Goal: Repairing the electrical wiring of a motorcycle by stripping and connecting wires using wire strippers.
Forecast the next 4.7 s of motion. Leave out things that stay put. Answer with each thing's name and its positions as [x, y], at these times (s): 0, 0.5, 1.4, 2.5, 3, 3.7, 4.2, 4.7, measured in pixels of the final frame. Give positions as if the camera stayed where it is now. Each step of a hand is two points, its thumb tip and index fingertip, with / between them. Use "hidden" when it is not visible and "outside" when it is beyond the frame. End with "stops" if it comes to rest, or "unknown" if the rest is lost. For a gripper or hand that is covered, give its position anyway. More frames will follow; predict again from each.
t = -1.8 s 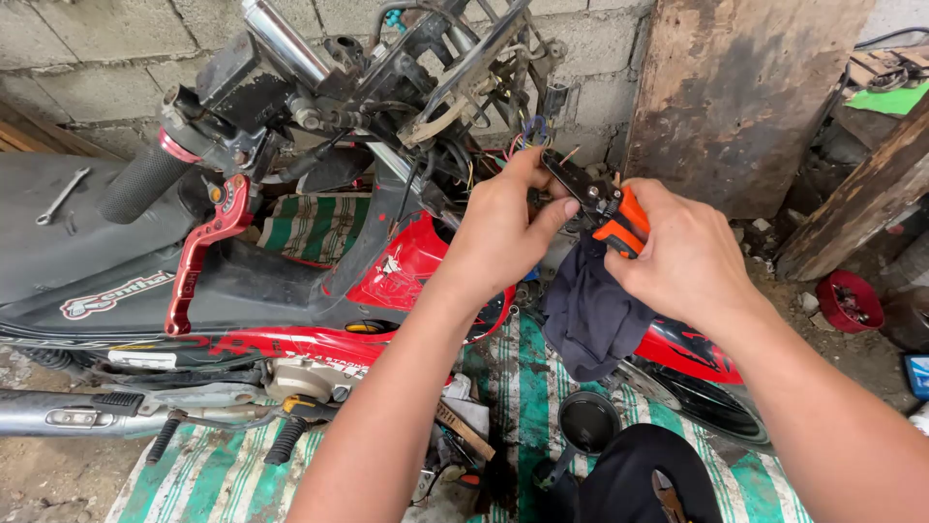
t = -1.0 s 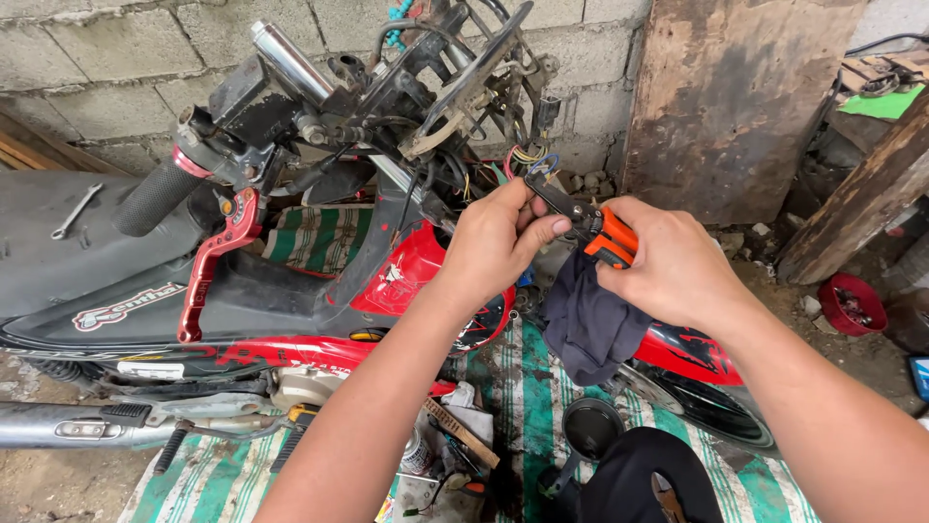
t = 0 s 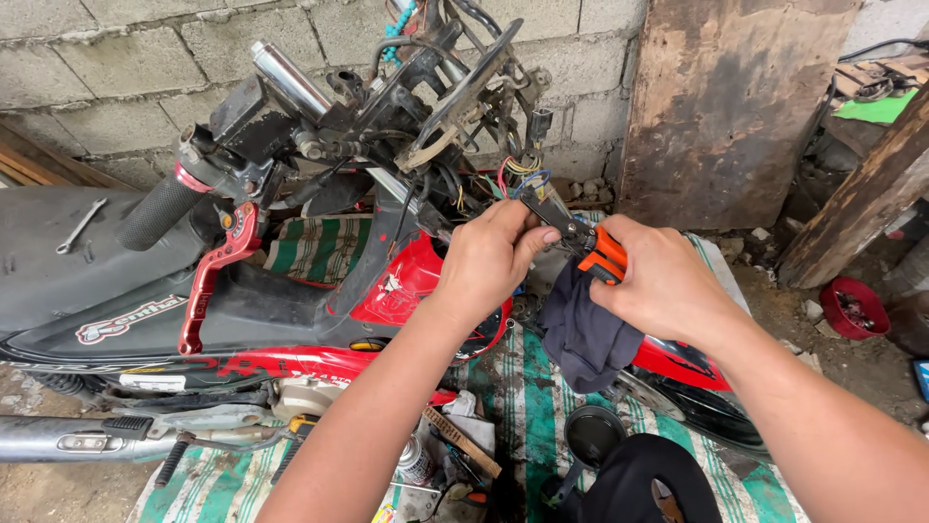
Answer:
orange-handled wire strippers: [584, 241] [581, 244] [671, 365] hidden hidden hidden hidden hidden
bundle of coloured wires with connectors: [523, 183] [525, 185] [525, 202] [522, 197] [522, 197] [522, 197] [515, 185] [516, 190]
left hand: [552, 228]/[532, 232] [550, 233]/[525, 240] [534, 246]/[484, 173] [534, 419]/[513, 413] [563, 401]/[556, 396] [520, 212]/[522, 201] [514, 204]/[497, 171] [516, 207]/[495, 178]
right hand: [595, 285]/[598, 238] [595, 293]/[604, 248] [672, 420]/[686, 350] outside unknown

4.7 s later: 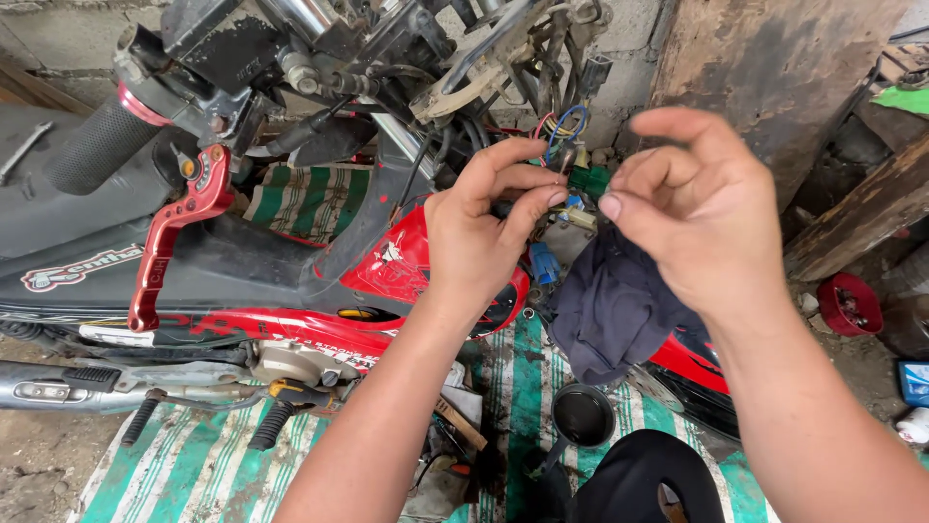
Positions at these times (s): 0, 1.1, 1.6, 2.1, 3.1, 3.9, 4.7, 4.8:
left hand: [560, 189]/[539, 150] [560, 209]/[545, 166] [552, 207]/[544, 161] [555, 208]/[537, 164] [560, 220]/[559, 219] [558, 216]/[550, 208] [557, 213]/[540, 185] [556, 213]/[541, 186]
right hand: [601, 207]/[633, 118] [565, 209]/[561, 184] [563, 198]/[562, 173] [568, 205]/[574, 190] [609, 210]/[592, 205] [601, 217]/[584, 208] [586, 214]/[583, 178] [584, 212]/[583, 192]

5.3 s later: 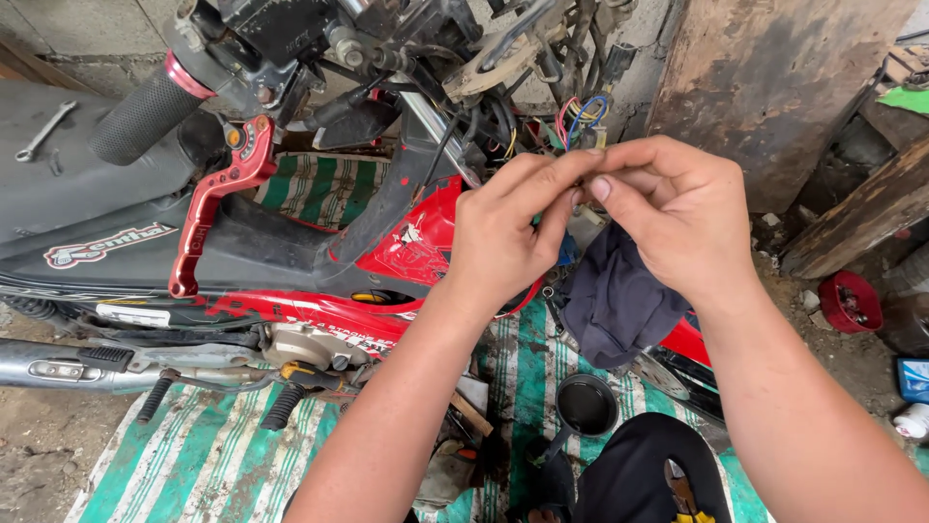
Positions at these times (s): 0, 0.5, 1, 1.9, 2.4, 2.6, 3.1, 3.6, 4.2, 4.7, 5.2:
bundle of coloured wires with connectors: [584, 145] [581, 149] [581, 140] [575, 155] [571, 173] [569, 174] [560, 182] stops
left hand: [569, 186]/[595, 156] [571, 185]/[572, 146] [578, 186]/[580, 151] [554, 187]/[559, 185] [521, 231]/[523, 207] [524, 246]/[518, 222] [525, 260]/[516, 242] [520, 255]/[516, 239] [522, 251]/[516, 233] [522, 247]/[519, 232] [529, 256]/[521, 236]
right hand: [593, 184]/[595, 165] [589, 188]/[589, 162] [589, 181]/[586, 164] [570, 202]/[586, 162] [542, 216]/[549, 216] [536, 220]/[544, 226] [538, 226]/[551, 236] stops

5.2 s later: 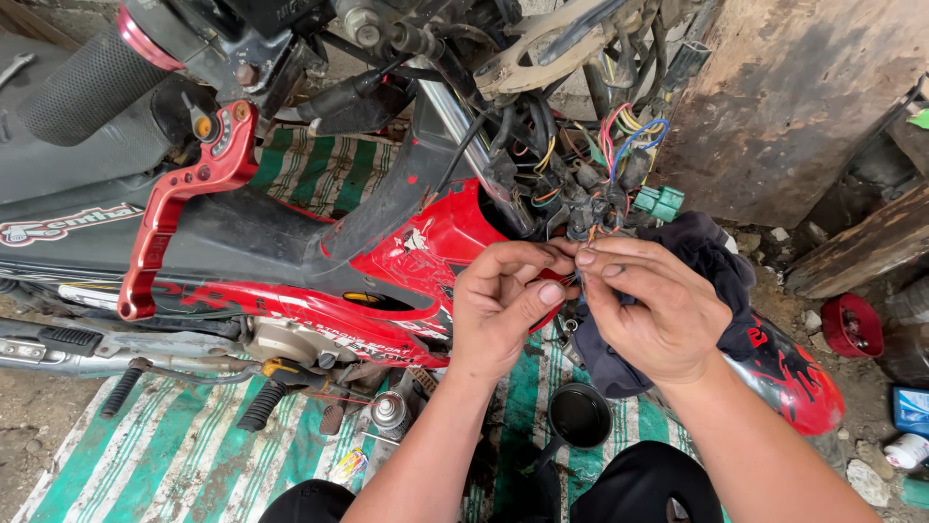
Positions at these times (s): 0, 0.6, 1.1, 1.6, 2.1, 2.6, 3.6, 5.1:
left hand: [562, 289]/[553, 262] [552, 274]/[549, 255] [581, 305]/[553, 257] [577, 302]/[553, 260] [579, 303]/[553, 259] [575, 299]/[554, 260] [568, 292]/[536, 254] [553, 274]/[526, 244]

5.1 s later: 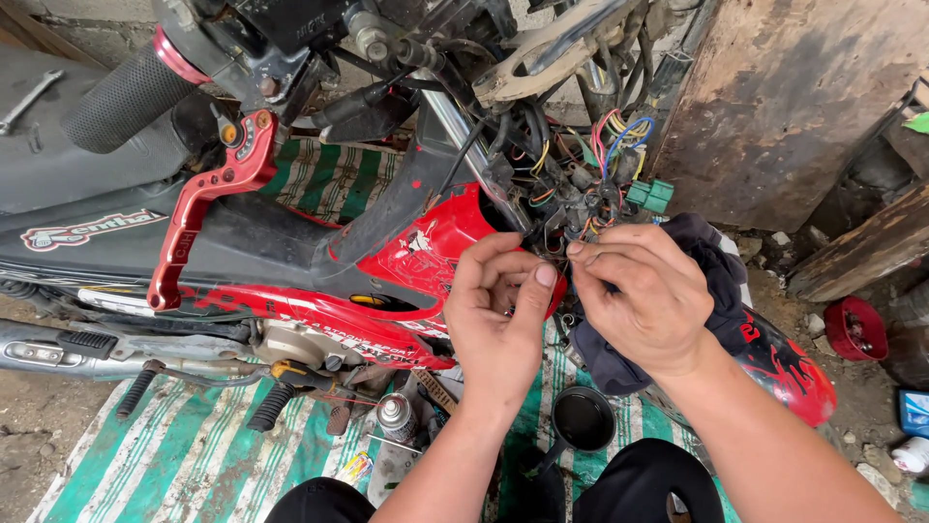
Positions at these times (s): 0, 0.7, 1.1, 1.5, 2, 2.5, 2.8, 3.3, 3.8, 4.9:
bundle of coloured wires with connectors: [598, 199] [595, 201] [603, 197] [627, 179] [642, 168] [646, 150] [632, 181] stops
small metal wire terminal: hidden hidden hidden hidden hidden hidden hidden hidden [301, 501] outside
left hand: [547, 269]/[521, 240] [565, 280]/[527, 245] [556, 266]/[532, 222] [608, 217]/[613, 172] [620, 168]/[646, 119] [630, 181]/[680, 176] [587, 200]/[593, 132] [443, 402]/[435, 385] [265, 520]/[274, 495] outside
right hand: [567, 239]/[580, 261] [568, 238]/[577, 262] [588, 236]/[606, 245] [603, 251]/[649, 203] [652, 174]/[683, 145] [651, 171]/[676, 140] [695, 153]/[698, 133] [784, 507]/[790, 468] outside outside

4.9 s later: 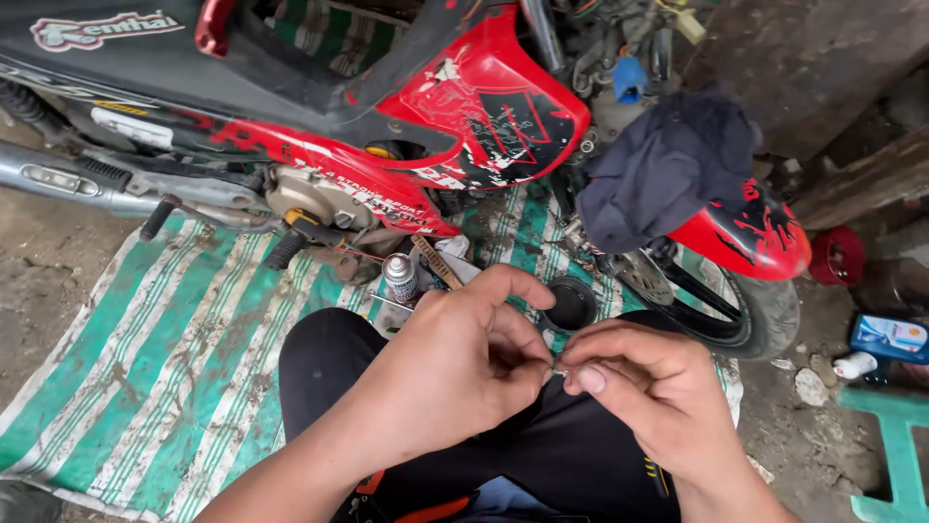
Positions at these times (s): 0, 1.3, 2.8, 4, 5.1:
small metal wire terminal: [559, 372] hidden [664, 10] outside outside
left hand: [537, 376]/[550, 317] [550, 198]/[554, 189] outside outside outside
right hand: [581, 375]/[565, 371] [740, 270]/[728, 257] outside outside outside

